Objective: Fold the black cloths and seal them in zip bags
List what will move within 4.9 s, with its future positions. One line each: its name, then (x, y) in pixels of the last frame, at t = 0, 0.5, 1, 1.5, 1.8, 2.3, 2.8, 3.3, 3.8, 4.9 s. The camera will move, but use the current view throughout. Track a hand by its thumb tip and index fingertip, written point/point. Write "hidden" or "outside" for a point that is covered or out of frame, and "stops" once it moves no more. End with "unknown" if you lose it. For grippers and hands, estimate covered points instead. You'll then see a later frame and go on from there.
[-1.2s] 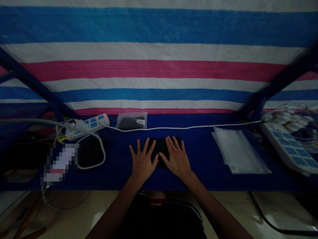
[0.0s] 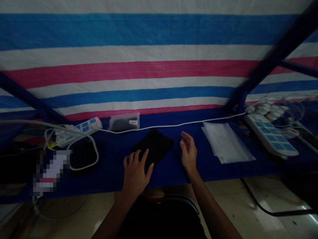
black cloth: (152, 149) (154, 154) (151, 157) (152, 158) (153, 157) (151, 153) stops
left hand: (150, 163)/(148, 150) (146, 179)/(151, 167) (150, 187)/(151, 167) (143, 178)/(151, 169) (144, 170)/(148, 168) (143, 161)/(143, 157) (144, 155)/(142, 156) (141, 148)/(139, 155) (142, 151)/(140, 146) (143, 153)/(146, 146)
right hand: (181, 141)/(183, 133) (170, 149)/(167, 144) (163, 176)/(157, 157) (166, 179)/(160, 160) (168, 176)/(160, 161) (164, 160)/(160, 157) (163, 152)/(167, 157) (162, 147)/(165, 152) (163, 148)/(163, 142) (162, 145)/(164, 148)

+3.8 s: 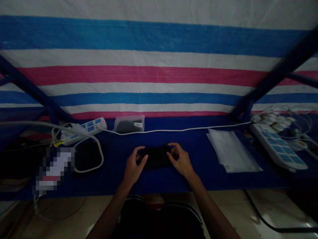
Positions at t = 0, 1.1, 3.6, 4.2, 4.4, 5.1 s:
black cloth: (157, 157) (158, 157) (171, 150) (173, 149) stops
frosted zip bag with logo: (234, 151) (234, 151) (234, 151) (233, 148) (232, 147) (154, 166)
left hand: (147, 155)/(145, 149) (148, 156)/(151, 150) (171, 166)/(173, 156) (169, 166)/(174, 156) (168, 169)/(173, 160) (143, 162)/(144, 160)
right hand: (168, 152)/(168, 147) (167, 149)/(169, 153) (245, 154)/(248, 156) unknown

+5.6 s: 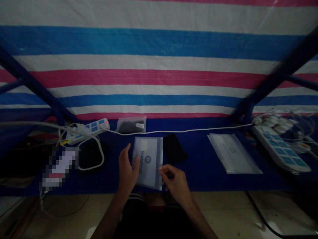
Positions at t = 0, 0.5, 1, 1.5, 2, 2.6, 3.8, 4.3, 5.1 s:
black cloth: (173, 149) (173, 149) (169, 149) (169, 154) (166, 165) (162, 159) (162, 161) (161, 159) (159, 158)
frosted zip bag with logo: (148, 162) (141, 161) (140, 161) (140, 161) (140, 160) (141, 160) (153, 144) (155, 144) (156, 144)
left hand: (139, 155)/(135, 147) (155, 162)/(153, 156) (151, 156)/(151, 154) (151, 158)/(152, 157) (150, 156)/(151, 158) (152, 157)/(153, 161) (151, 166)/(155, 153) (150, 162)/(152, 151) (150, 161)/(151, 153)
right hand: (159, 170)/(158, 172) (175, 153)/(176, 150) (170, 149)/(177, 145) (170, 153)/(173, 147) (166, 162)/(164, 151) (160, 156)/(164, 153) (168, 164)/(165, 149) (170, 165)/(167, 150) (167, 161)/(168, 155)

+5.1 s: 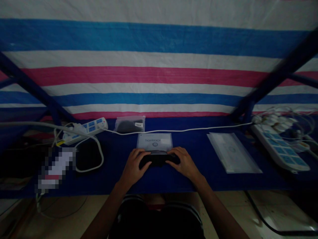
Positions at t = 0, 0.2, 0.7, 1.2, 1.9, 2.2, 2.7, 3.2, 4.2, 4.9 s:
left hand: (149, 161)/(150, 153) (149, 163)/(150, 152) (146, 159)/(149, 155) (146, 157)/(149, 154) (147, 154)/(148, 156) (148, 159)/(150, 151) (146, 155)/(149, 154) stops

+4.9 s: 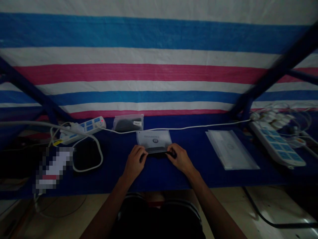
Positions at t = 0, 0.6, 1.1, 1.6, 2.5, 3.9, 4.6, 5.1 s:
left hand: (145, 153)/(147, 156) (147, 155)/(149, 155) (145, 156)/(150, 149) (144, 154)/(150, 148) (144, 154)/(150, 148) (143, 155)/(147, 150) (143, 154)/(149, 153) (143, 156)/(149, 156)
right hand: (168, 154)/(167, 152) (169, 156)/(170, 155) (170, 155)/(166, 151) (172, 157)/(164, 148) (171, 154)/(165, 150) (169, 153)/(168, 152) (176, 148)/(174, 146) (156, 161)/(154, 158)

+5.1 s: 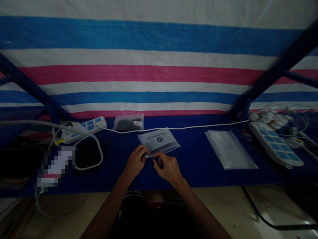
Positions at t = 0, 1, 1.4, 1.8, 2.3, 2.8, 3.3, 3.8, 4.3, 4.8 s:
frosted zip bag with logo: (159, 141) (160, 142) (158, 142) (159, 142) (156, 141) (147, 141) (151, 144) (147, 149) (148, 148) (142, 147)
left hand: (143, 156)/(149, 155) (144, 154)/(148, 157) (142, 154)/(147, 156) (141, 153)/(145, 155) (139, 150)/(141, 152) (130, 146)/(129, 148) (130, 148)/(130, 150) (125, 150)/(125, 151) (131, 146)/(133, 147) (126, 145)/(128, 144)
right hand: (156, 160)/(154, 158) (153, 159)/(151, 156) (154, 157)/(153, 155) (163, 154)/(161, 152) (164, 153)/(162, 152) (165, 152)/(164, 150) (172, 149)/(172, 149) (169, 150)/(170, 145) (166, 148)/(167, 148) (167, 148)/(166, 145)

